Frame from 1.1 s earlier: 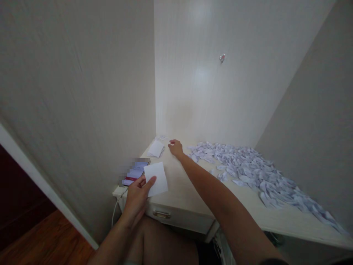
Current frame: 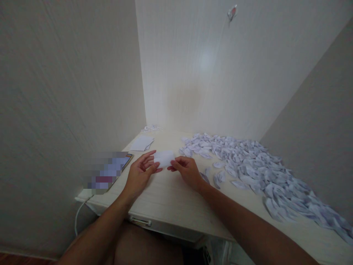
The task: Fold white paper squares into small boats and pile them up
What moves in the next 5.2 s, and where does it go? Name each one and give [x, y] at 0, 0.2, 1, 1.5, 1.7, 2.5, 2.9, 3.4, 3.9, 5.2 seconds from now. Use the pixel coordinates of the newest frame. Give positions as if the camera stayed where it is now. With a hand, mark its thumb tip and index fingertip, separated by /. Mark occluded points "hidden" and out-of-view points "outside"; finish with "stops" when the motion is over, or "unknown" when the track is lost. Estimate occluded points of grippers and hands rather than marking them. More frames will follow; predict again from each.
white paper square: [164, 159] [164, 161] [166, 165] [166, 167] [166, 167] [165, 168] [166, 170] [167, 165] [167, 165] [164, 166]
left hand: [160, 163]/[155, 151] [159, 162]/[155, 153] [162, 164]/[159, 159] [162, 163]/[159, 159] [162, 164]/[159, 160] [162, 164]/[158, 158] [162, 166]/[159, 159] [163, 166]/[160, 159] [164, 168]/[160, 161] [170, 175]/[163, 155]
right hand: [170, 160]/[170, 165] [170, 161]/[170, 164] [170, 162]/[171, 155] [170, 164]/[170, 158] [170, 164]/[170, 160] [170, 163]/[172, 165] [169, 166]/[169, 169] [171, 162]/[172, 165] [171, 161]/[171, 165] [170, 163]/[169, 167]

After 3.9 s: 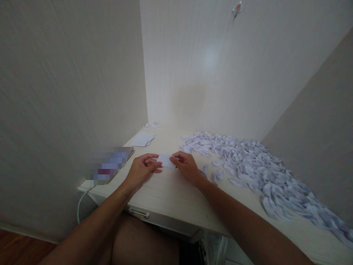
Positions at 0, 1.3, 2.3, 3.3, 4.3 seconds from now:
left hand: [163, 163]/[160, 157] [168, 170]/[162, 151] [164, 160]/[166, 167] [163, 163]/[163, 163] [165, 168]/[167, 165]
right hand: [170, 157]/[170, 161] [169, 158]/[168, 162] [172, 156]/[171, 160] [173, 156]/[171, 158] [176, 160]/[174, 151]

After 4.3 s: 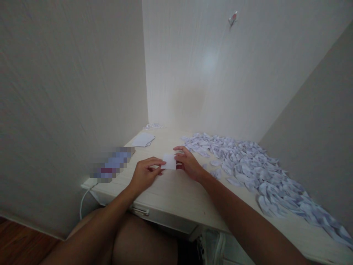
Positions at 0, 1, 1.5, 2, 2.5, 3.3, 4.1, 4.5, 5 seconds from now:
white paper square: [169, 162] [166, 156] [166, 159] [165, 160] [165, 161] [164, 161] [168, 161] [170, 157] [179, 150]
left hand: [165, 166]/[167, 163] [163, 162]/[163, 161] [164, 161]/[162, 154] [163, 162]/[160, 155] [164, 162]/[161, 156] [167, 165]/[163, 158] [167, 164]/[164, 157] [166, 157]/[165, 153] [177, 152]/[178, 146]
right hand: [175, 159]/[174, 151] [168, 160]/[170, 164] [167, 159]/[170, 162] [166, 161]/[169, 157] [165, 162]/[168, 161] [165, 163]/[168, 163] [169, 164]/[169, 160] [170, 158]/[171, 152] [178, 150]/[181, 145]

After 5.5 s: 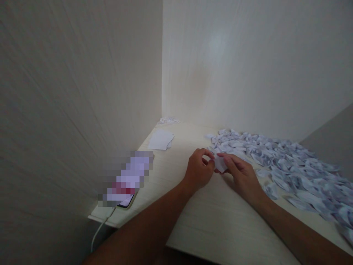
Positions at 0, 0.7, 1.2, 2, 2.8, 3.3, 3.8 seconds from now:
white paper square: [219, 163] [214, 175] [195, 200] [196, 203] stops
left hand: [212, 162]/[213, 158] [204, 171]/[205, 163] [186, 188]/[187, 181] [188, 199]/[194, 196] [186, 203]/[194, 200] stops
right hand: [223, 157]/[216, 156] [216, 168]/[214, 161] [202, 196]/[195, 195] [201, 198]/[193, 196] [201, 199]/[193, 195] stops

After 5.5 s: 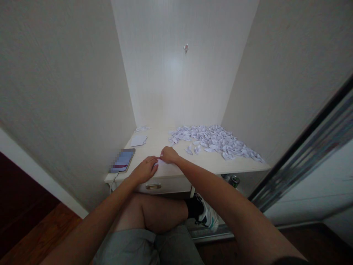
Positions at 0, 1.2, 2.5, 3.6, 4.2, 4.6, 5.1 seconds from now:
white paper square: [160, 163] [160, 163] [161, 165] [172, 168] [178, 186] [178, 189] [176, 183]
left hand: [157, 165]/[159, 162] [157, 166]/[161, 161] [159, 164]/[160, 162] [173, 169]/[171, 166] [179, 188]/[178, 184] [179, 193]/[179, 188] [177, 187]/[174, 183]
right hand: [159, 156]/[161, 155] [163, 162]/[159, 162] [164, 166]/[162, 163] [175, 163]/[171, 160] [180, 180]/[180, 182] [181, 184]/[180, 186] [176, 187]/[178, 185]

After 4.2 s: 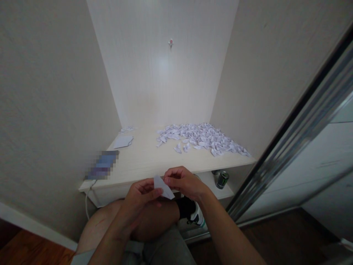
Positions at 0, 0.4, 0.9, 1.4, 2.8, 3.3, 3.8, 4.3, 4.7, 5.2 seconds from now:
white paper square: [163, 187] [163, 190] [160, 184] [156, 179] [157, 177] [162, 180] [160, 185] [157, 191] stops
left hand: [163, 189]/[163, 184] [164, 194]/[165, 188] [162, 188]/[160, 184] [159, 181]/[154, 177] [158, 176]/[151, 169] [158, 183]/[156, 181] [155, 186]/[155, 183] [149, 191]/[147, 194] [148, 193]/[150, 190] [142, 203]/[151, 195]
right hand: [164, 180]/[165, 182] [165, 184]/[165, 186] [160, 188]/[163, 186] [158, 188]/[157, 171] [168, 181]/[159, 181] [160, 182]/[161, 181] [158, 185]/[160, 186] [166, 186]/[165, 189] [162, 185]/[161, 182] [165, 186]/[164, 188]

